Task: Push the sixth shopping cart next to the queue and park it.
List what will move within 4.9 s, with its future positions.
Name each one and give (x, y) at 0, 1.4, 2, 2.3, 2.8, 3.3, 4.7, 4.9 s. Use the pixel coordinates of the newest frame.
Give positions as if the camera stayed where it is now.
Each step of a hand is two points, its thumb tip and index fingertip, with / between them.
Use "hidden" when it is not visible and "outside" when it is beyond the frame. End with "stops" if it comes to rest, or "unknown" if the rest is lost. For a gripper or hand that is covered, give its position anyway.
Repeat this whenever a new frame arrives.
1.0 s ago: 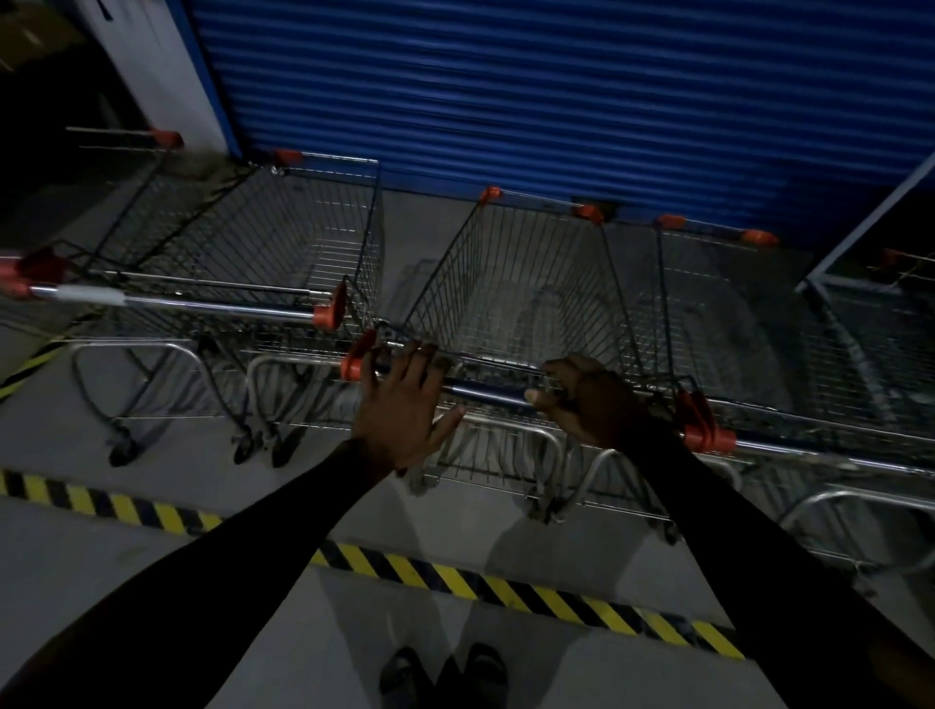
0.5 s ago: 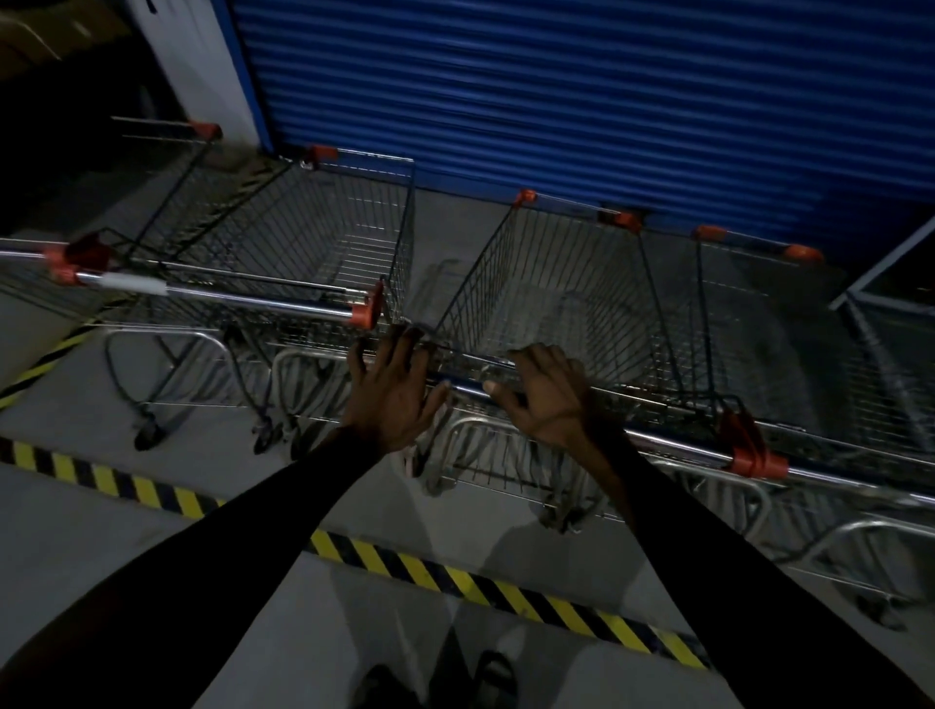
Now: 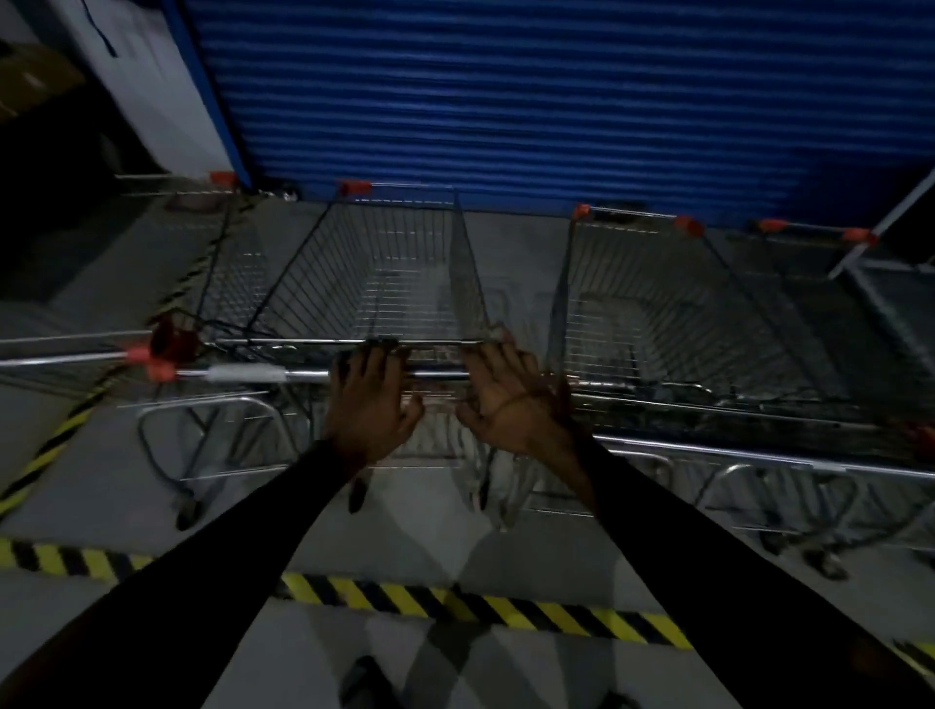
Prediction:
wire shopping cart with white handle label: (380, 303) (350, 314) (366, 315) (371, 316) (376, 320) (381, 321) (395, 318) (403, 317)
left hand: (414, 398)/(398, 361) (292, 406)/(294, 386) (305, 407)/(307, 390) (303, 409)/(304, 394) (298, 414)/(304, 397) (296, 419)/(300, 399) (278, 411)/(269, 372) (217, 382)/(213, 349)
right hand: (459, 408)/(465, 355) (383, 418)/(411, 401) (398, 420)/(426, 404) (398, 419)/(425, 405) (392, 428)/(422, 412) (392, 431)/(421, 414) (320, 403)/(377, 387) (263, 381)/(309, 364)

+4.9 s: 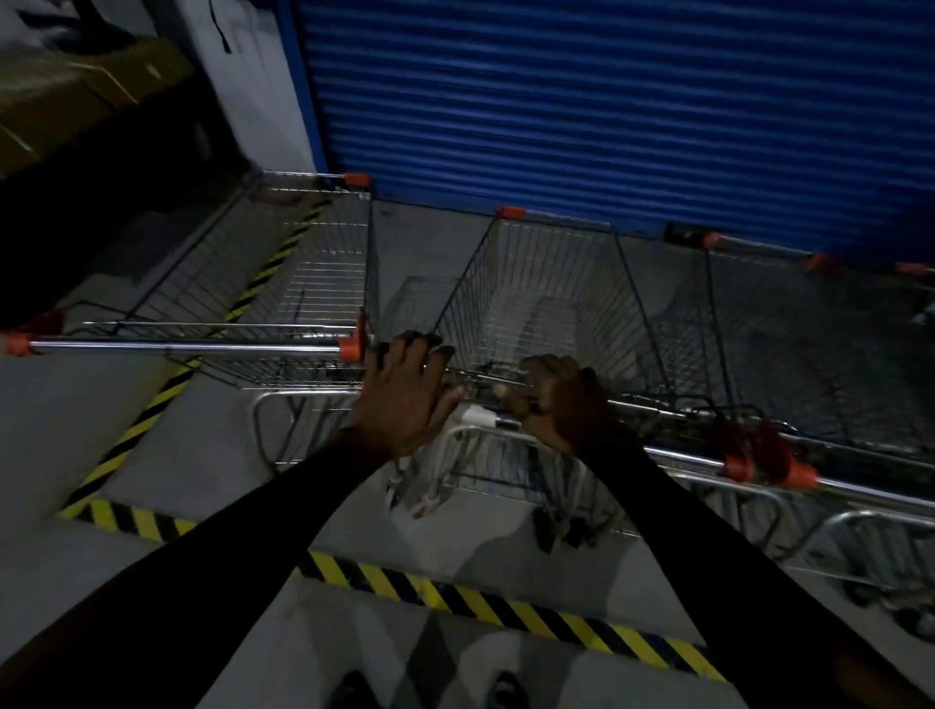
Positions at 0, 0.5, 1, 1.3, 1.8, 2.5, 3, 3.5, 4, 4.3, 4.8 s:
wire shopping cart with plain chrome handle: (275, 285) (243, 279) (262, 275) (277, 246) (279, 247) (259, 267) (252, 276) (251, 283) stops
left hand: (459, 387)/(444, 354) (294, 339)/(296, 325) (162, 365)/(165, 338) (201, 312)/(204, 282) (190, 303)/(191, 285) (170, 333)/(163, 312) (144, 354)/(140, 332) (130, 356)/(130, 339) (117, 379)/(111, 353) (127, 369)/(122, 345) (124, 365)/(123, 345)
right hand: (502, 390)/(524, 375) (312, 350)/(339, 336) (245, 353)/(269, 345) (258, 307)/(296, 304) (245, 313)/(280, 309) (239, 346)/(265, 336) (225, 361)/(251, 349) (213, 373)/(241, 361) stops

